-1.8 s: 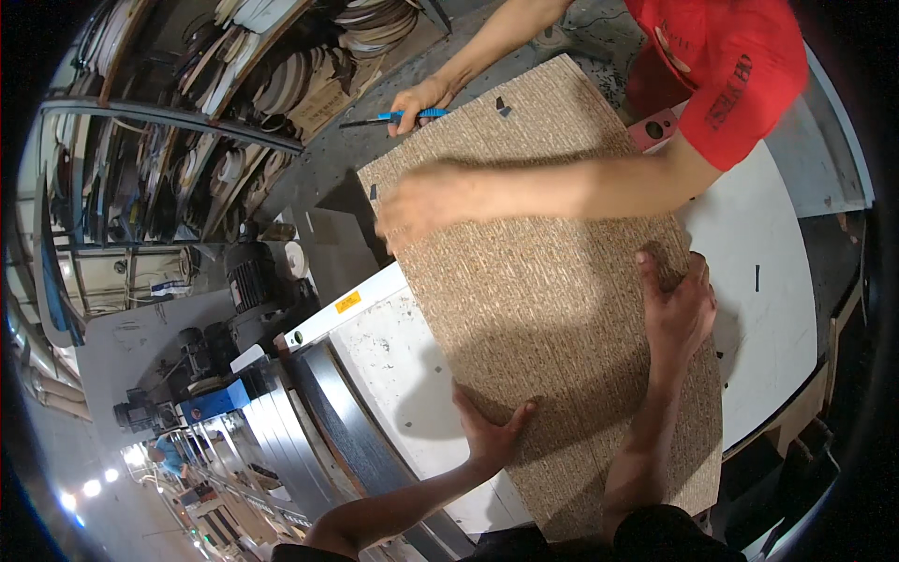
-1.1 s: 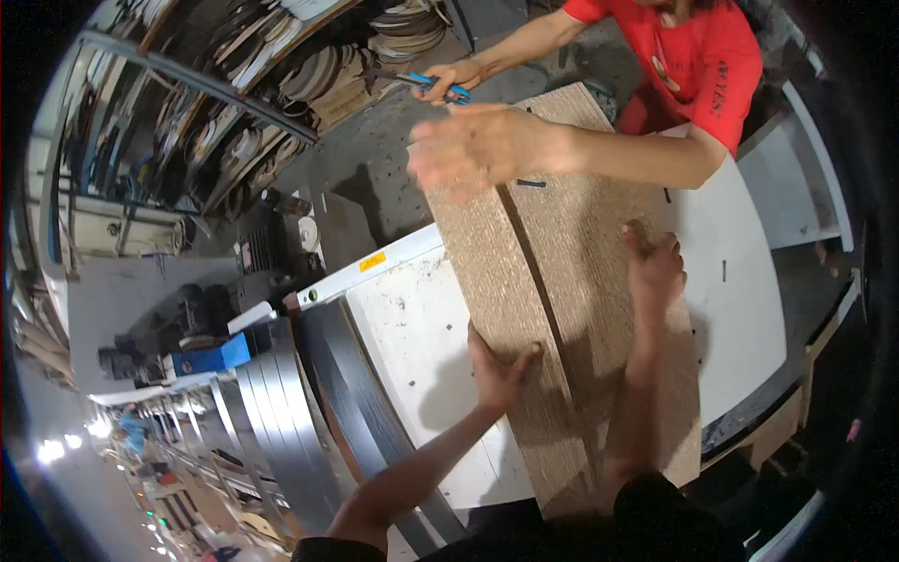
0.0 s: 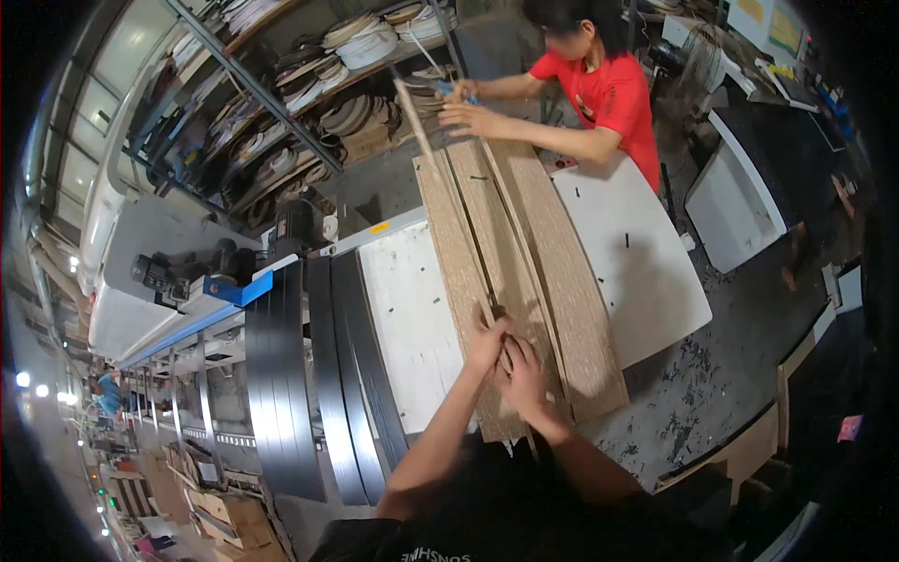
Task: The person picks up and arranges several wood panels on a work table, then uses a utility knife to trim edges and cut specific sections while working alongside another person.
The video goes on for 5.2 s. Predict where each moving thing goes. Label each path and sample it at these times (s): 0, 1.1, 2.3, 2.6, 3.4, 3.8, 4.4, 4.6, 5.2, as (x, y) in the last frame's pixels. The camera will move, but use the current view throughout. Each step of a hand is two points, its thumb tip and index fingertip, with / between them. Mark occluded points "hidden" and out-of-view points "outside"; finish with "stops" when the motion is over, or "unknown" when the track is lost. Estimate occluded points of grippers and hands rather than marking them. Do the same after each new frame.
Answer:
bunch of long black panels: (457, 246) (473, 238) (200, 556) (182, 508) (181, 553) (173, 545) (216, 544) (202, 533) (190, 525)
black edge banding scrap: hidden hidden hidden (102, 476) (113, 517) (112, 491) hidden hidden hidden
left hand: (506, 319)/(487, 300) (544, 381)/(473, 328) outside/(278, 556) (274, 536)/(253, 523) outside outside outside outside/(227, 557) (209, 554)/(208, 547)
right hand: (498, 364)/(507, 338) (495, 298)/(460, 268) unknown

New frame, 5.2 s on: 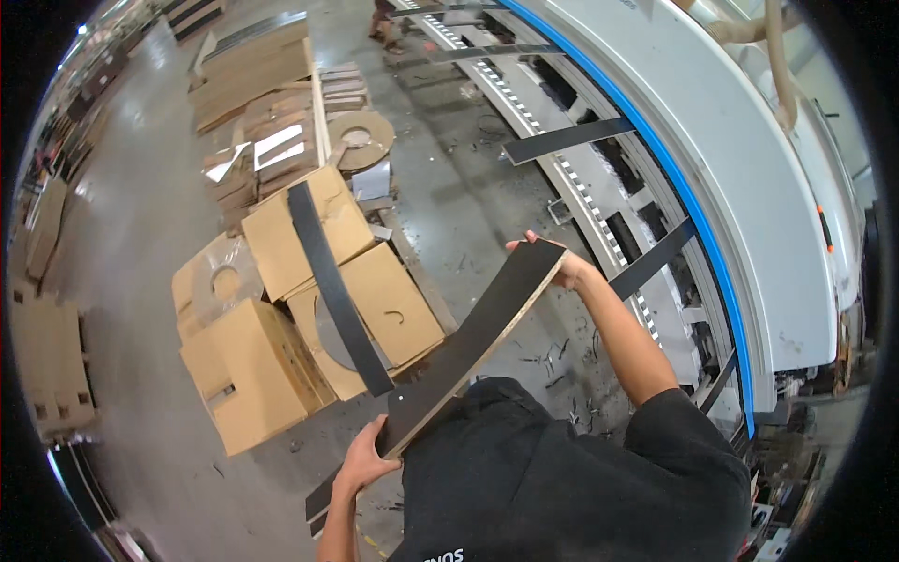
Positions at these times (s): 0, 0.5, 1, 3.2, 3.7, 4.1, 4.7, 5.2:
bunch of long black panels: (447, 372) (452, 374) (366, 324) hidden hidden hidden hidden hidden
left hand: (400, 462)/(383, 417) (403, 468)/(386, 419) (379, 378)/(353, 357) unknown
right hand: (530, 234)/(514, 246) (584, 185)/(574, 192) (556, 293)/(563, 311) (490, 534)/(481, 534) (556, 557)/(551, 556) outside outside (689, 557)/(695, 556)

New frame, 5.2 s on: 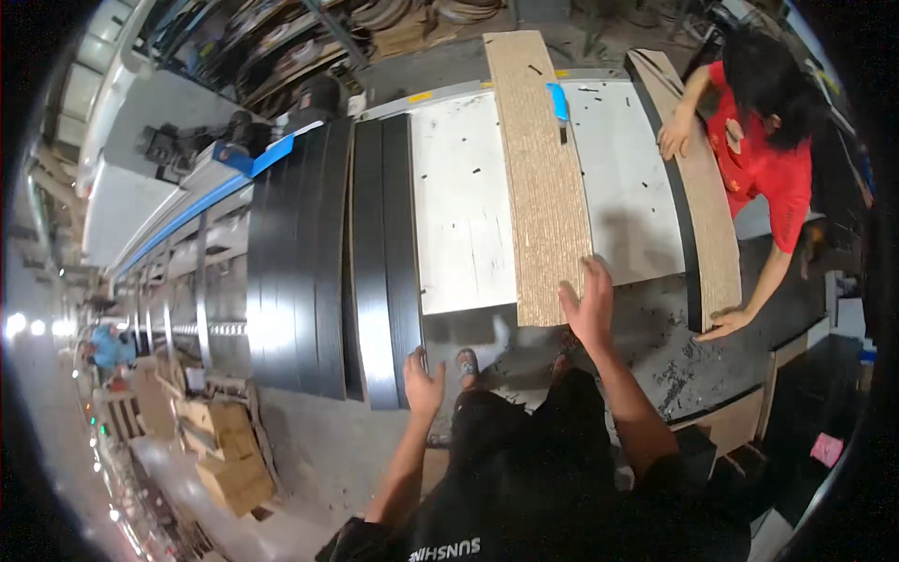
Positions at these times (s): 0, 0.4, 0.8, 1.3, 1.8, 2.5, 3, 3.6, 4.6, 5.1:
narrow stack of black-faced wood panels: (402, 260) (396, 265) (404, 260) (431, 247) (409, 255) (418, 245) (424, 260) (428, 263) (425, 250) (440, 224)
left hand: (442, 362)/(421, 349) (395, 382)/(366, 378) (351, 341)/(313, 329) (353, 334)/(321, 321) (355, 335)/(321, 323) (352, 351)/(341, 358) (367, 349)/(361, 357) (356, 353)/(349, 364) (438, 364)/(434, 363) (451, 344)/(445, 341)
right hand: (562, 292)/(584, 267) (503, 307)/(513, 275) (430, 344)/(442, 351) (424, 337)/(450, 338) (406, 335)/(428, 334) (418, 336)/(437, 332) (421, 337)/(444, 342) (428, 333)/(456, 338) (433, 347)/(446, 348) (454, 316)/(464, 327)

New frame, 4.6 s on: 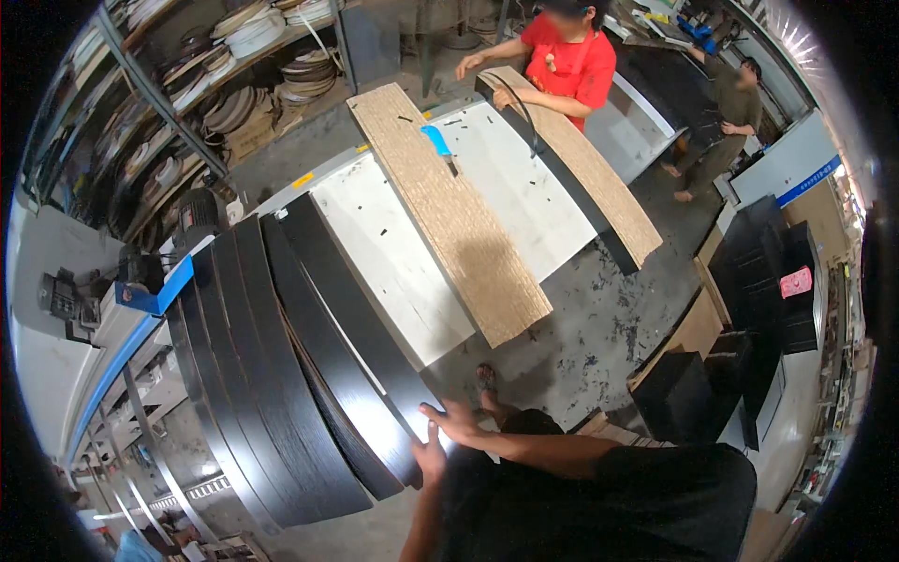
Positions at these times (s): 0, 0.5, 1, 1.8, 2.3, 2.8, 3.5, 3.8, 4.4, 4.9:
narrow stack of black-faced wood panels: (365, 323) (372, 292) (358, 263) (383, 254) stops
bunch of long black panels: hidden hidden hidden hidden (323, 350) (316, 352) (320, 352) (330, 346) (359, 329) (361, 327)
left hand: (431, 423)/(423, 425) (436, 397)/(426, 399) (410, 336)/(389, 347) (317, 442)/(284, 453) (371, 433)/(329, 430) (341, 427)/(302, 434) (366, 408)/(332, 412) (376, 415)/(349, 410) (379, 409)/(357, 389) (401, 438)/(370, 432)
right hand: (420, 409)/(429, 405) (426, 371)/(435, 378) (423, 348)/(429, 327) (425, 324)/(434, 299) (376, 413)/(409, 396) (370, 406)/(406, 387) (369, 401)/(392, 394) (369, 404)/(382, 399) (384, 396)/(390, 399) (387, 393)/(405, 392)

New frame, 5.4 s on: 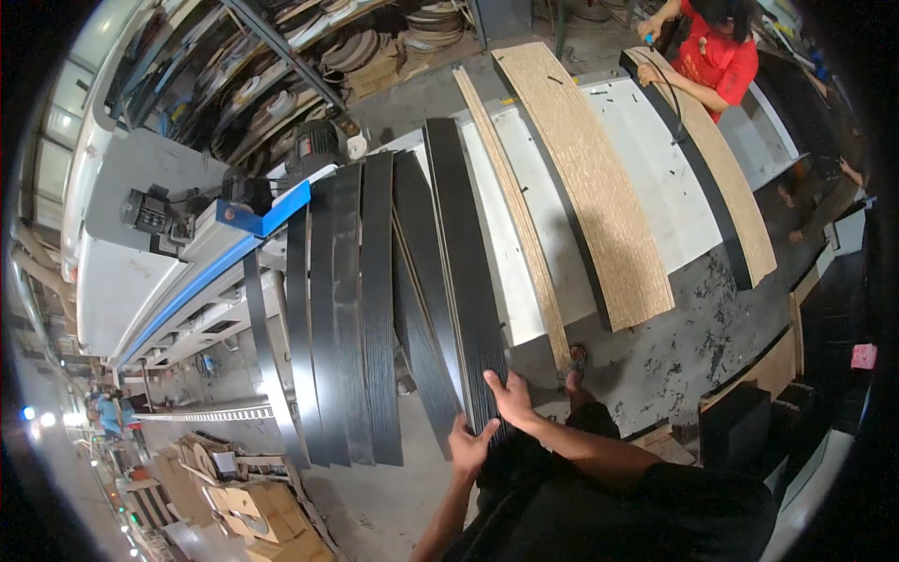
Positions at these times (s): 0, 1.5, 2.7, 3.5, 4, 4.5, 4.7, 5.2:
narrow stack of black-faced wood panels: (520, 222) (512, 219) (508, 223) (509, 221) (506, 219) (511, 221) (500, 219) (516, 218)
bunch of long black panels: (421, 302) (404, 314) (396, 308) (427, 300) (451, 287) (466, 285) (459, 288) (471, 285)
left hand: (495, 420)/(478, 418) (448, 367)/(405, 365) (402, 332)/(362, 343) (443, 321)/(406, 333) (473, 311)/(440, 324) (479, 307)/(451, 322) (466, 317)/(449, 318) (493, 308)/(462, 311)
right hand: (486, 374)/(496, 369) (524, 302)/(556, 263) (516, 303)/(551, 266) (518, 303)/(553, 267) (515, 303)/(550, 268) (518, 302)/(553, 268) (511, 306)/(545, 269) (522, 301)/(558, 268)

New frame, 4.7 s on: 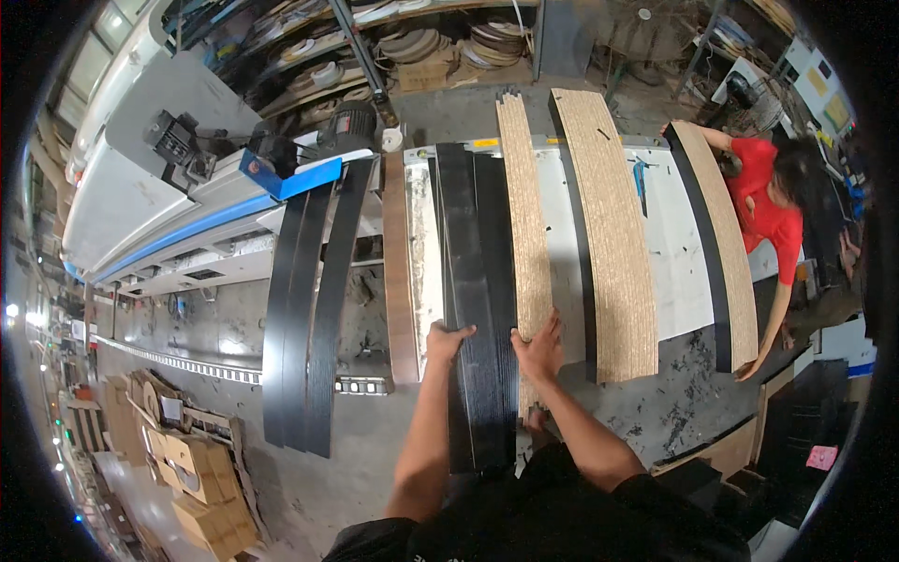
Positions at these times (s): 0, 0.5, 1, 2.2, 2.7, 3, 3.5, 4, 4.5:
narrow stack of black-faced wood panels: (530, 250) (544, 254) (540, 253) (560, 256) (552, 251) (550, 252) (547, 252) (534, 260) (542, 259)
bunch of long black panels: (466, 302) (479, 303) (418, 304) hidden hidden hidden hidden hidden hidden
thin bunch of long black panels: (500, 302) (500, 302) (500, 302) (513, 280) (518, 295) (515, 298) (501, 287) hidden hidden
left hand: (468, 332)/(449, 328) (499, 331)/(467, 325) (437, 327)/(410, 321) (512, 295)/(481, 288) (523, 315)/(495, 327) (523, 322)/(502, 323) (500, 307)/(477, 315) (507, 259)/(495, 250) (512, 318)/(496, 304)
right hand: (516, 334)/(558, 309) (528, 332)/(569, 311) (523, 334)/(566, 311) (544, 347)/(596, 313) (545, 344)/(593, 309) (544, 344)/(593, 309) (539, 342)/(589, 309) (539, 339)/(587, 308) (552, 330)/(581, 301)

